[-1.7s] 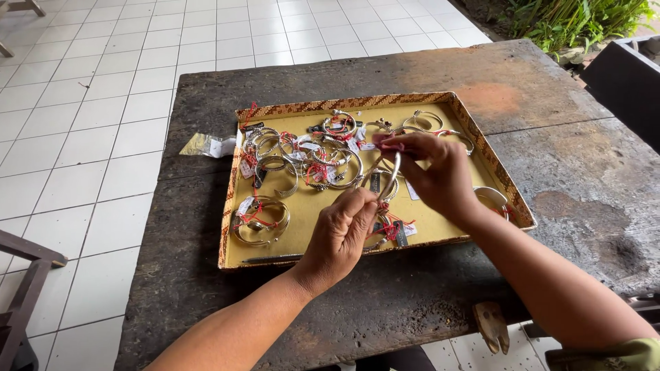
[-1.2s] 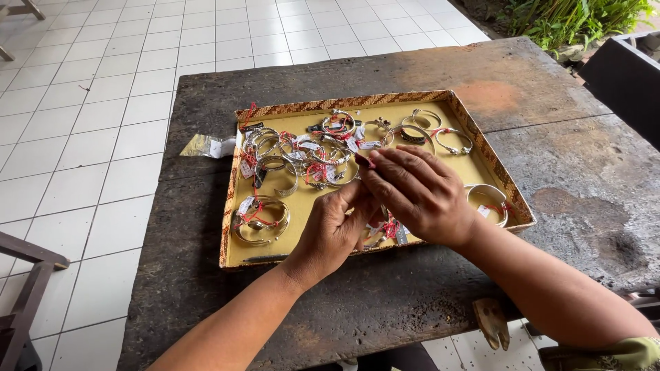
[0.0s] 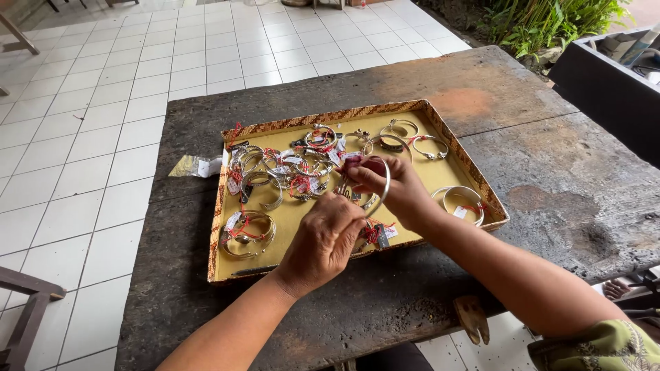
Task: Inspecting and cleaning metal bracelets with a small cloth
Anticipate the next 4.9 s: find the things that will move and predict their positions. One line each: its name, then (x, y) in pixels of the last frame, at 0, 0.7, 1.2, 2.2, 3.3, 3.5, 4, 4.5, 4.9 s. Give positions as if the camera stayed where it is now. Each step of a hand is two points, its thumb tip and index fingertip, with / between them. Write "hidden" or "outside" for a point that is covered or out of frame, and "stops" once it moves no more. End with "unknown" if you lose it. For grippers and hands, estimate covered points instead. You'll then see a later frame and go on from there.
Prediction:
silver bangle with a tag: (366, 187) (361, 176) (356, 172) (361, 184) (351, 177) (353, 171) (349, 180) (355, 180) (355, 169)
small maroon cloth: (354, 163) (360, 147) (364, 146) (355, 154) (350, 150) (364, 162) (350, 159) (356, 155) (362, 146)
left hand: (364, 220)/(364, 225) (362, 187)/(372, 205) (349, 176)/(362, 195) (355, 183)/(368, 194) (338, 181)/(357, 191) (334, 176)/(355, 180) (343, 180)/(362, 184) (350, 182)/(366, 188) (348, 186)/(360, 191)
right hand: (348, 169)/(344, 170) (370, 162)/(360, 159) (367, 155)/(360, 155) (358, 165)/(353, 165) (353, 160)/(349, 159) (359, 174)/(355, 171) (359, 171)/(354, 169) (360, 163)/(352, 160) (370, 154)/(362, 151)

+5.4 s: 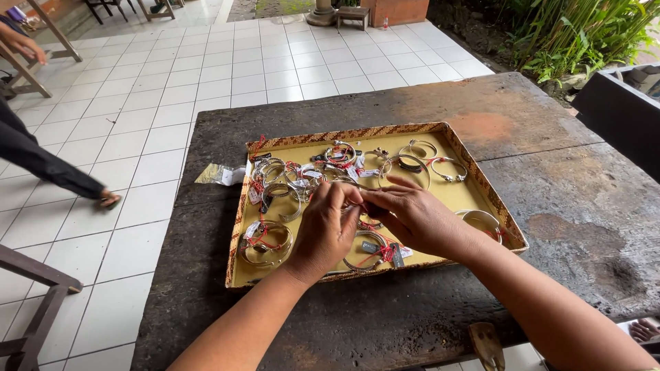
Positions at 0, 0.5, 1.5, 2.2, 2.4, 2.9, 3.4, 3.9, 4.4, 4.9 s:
silver bangle with a tag: (356, 196) (340, 199) (338, 202) (362, 202) (358, 199) (339, 198) (336, 206) (328, 203) stops
small maroon cloth: (371, 207) (366, 218) (374, 191) (387, 171) (400, 159) (356, 214) (367, 199) (348, 216) (344, 209) (344, 221)
left hand: (356, 208)/(356, 202) (354, 198)/(339, 169) (347, 196)/(334, 178) (355, 193)/(361, 206) (356, 195)/(355, 212) (353, 190)/(334, 170) (323, 183)/(319, 176) (317, 177)/(318, 180) (338, 183)/(333, 183) (321, 177)/(322, 185)
right hand: (372, 215)/(360, 202) (353, 231)/(358, 232) (370, 193)/(358, 209) (389, 171)/(381, 184) (398, 158)/(380, 156) (345, 215)/(341, 226) (367, 200)/(360, 200) (348, 221)/(343, 211) (345, 217)/(341, 197) (341, 232)/(350, 222)

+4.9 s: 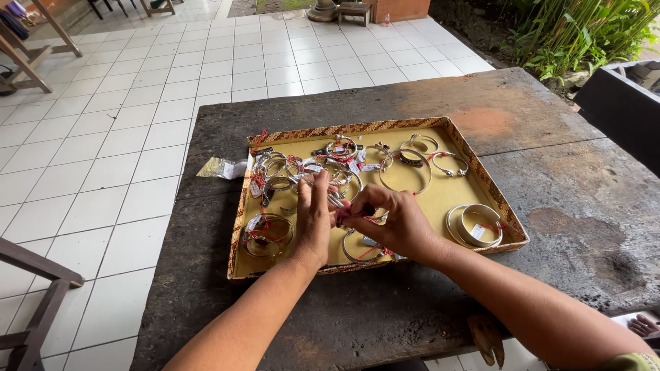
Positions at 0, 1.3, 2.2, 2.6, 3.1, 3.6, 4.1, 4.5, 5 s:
silver bangle with a tag: (332, 196) (344, 201) (341, 197) (340, 200) (346, 195) (349, 198) (347, 200) (348, 201) (343, 193)
small maroon cloth: (345, 212) (366, 171) (357, 218) (359, 220) (361, 212) (355, 215) (352, 223) (375, 189) (359, 213)
left hand: (323, 169)/(324, 177) (333, 172)/(335, 180) (352, 183)/(343, 177) (344, 177)/(342, 176) (339, 175)/(342, 185) (342, 177)/(343, 181) (341, 182)/(343, 183) (337, 175)/(335, 180) (351, 182)/(346, 177)
right hand: (342, 223)/(351, 214) (371, 177)/(378, 174) (350, 212)/(352, 220) (350, 210)/(351, 219) (351, 210)/(355, 214) (348, 209)/(352, 215) (350, 217)/(354, 221) (386, 171)/(373, 177) (350, 215)/(343, 220)

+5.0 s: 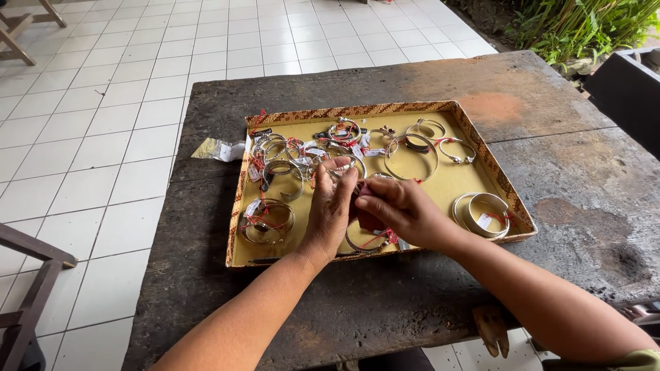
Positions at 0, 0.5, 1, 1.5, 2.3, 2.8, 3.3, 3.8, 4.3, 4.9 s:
silver bangle with a tag: (348, 179) (344, 181) (349, 179) (350, 185) (368, 188) (380, 182) (366, 215) (373, 201) (369, 203) (381, 211)
small maroon cloth: (364, 201) (359, 201) (365, 204) (375, 199) (392, 181) (404, 169) (401, 174) (427, 133) (373, 168) (378, 177)
left hand: (357, 167)/(350, 162) (349, 164)/(346, 163) (357, 172)/(350, 159) (359, 171)/(353, 168) (348, 171)/(360, 160) (352, 175)/(373, 184) (350, 189)/(376, 204) (361, 223)/(372, 242) (356, 224)/(369, 243) (375, 239)/(387, 267)
right hand: (355, 203)/(348, 208) (365, 187)/(358, 196) (358, 185)/(358, 209) (368, 178)/(369, 208) (387, 161)/(385, 178) (397, 158)/(395, 165) (396, 157)/(396, 162) (447, 121)/(434, 125) (392, 184)/(370, 159) (384, 191)/(375, 172)

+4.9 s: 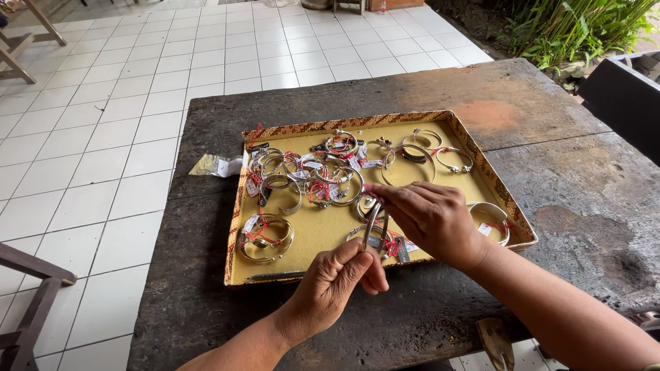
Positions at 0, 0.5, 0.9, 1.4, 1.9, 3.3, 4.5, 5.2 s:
silver bangle with a tag: (375, 227) (360, 214) (368, 228) (371, 226) (350, 221) (373, 204) (367, 230) (357, 227)
small maroon cloth: (371, 192) (375, 202) (369, 197) (377, 200) (343, 200) (373, 182) hidden hidden
left hand: (370, 256)/(383, 283) (358, 246)/(363, 270) (369, 259)/(368, 284) (372, 261)/(375, 279) (349, 238)/(354, 264) (354, 239)/(357, 254) (367, 249)/(374, 263) (355, 237)/(365, 250)
right hand: (379, 205)/(368, 188) (395, 205)/(363, 172) (374, 213)/(358, 186) (373, 204)/(373, 197) (358, 226)/(344, 204) (375, 182)/(363, 175) (366, 210)/(354, 198) (361, 236)/(339, 217)

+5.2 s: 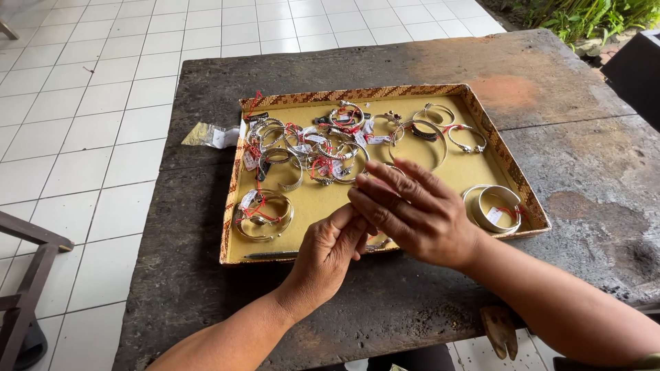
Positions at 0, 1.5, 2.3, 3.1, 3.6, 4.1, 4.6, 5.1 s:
silver bangle with a tag: (367, 206) (378, 187) (381, 217) (373, 213) (360, 209) (357, 187) (365, 191) (375, 190)
small maroon cloth: hidden (393, 179) (411, 235) (406, 218) (379, 217) (395, 198) (375, 168) (375, 167)
left hand: (365, 217)/(374, 231) (354, 205)/(372, 219) (376, 222)/(380, 233) (368, 208)/(373, 221) (366, 202)/(365, 215) (326, 184)/(338, 188) (354, 199)/(366, 214) (365, 212)/(374, 227)
right hand: (373, 218)/(350, 195) (384, 174)/(374, 170) (395, 234)/(391, 245) (395, 222)/(392, 230) (368, 227)/(374, 219) (389, 199)/(387, 203) (386, 169)/(371, 161) (382, 165)/(366, 159)

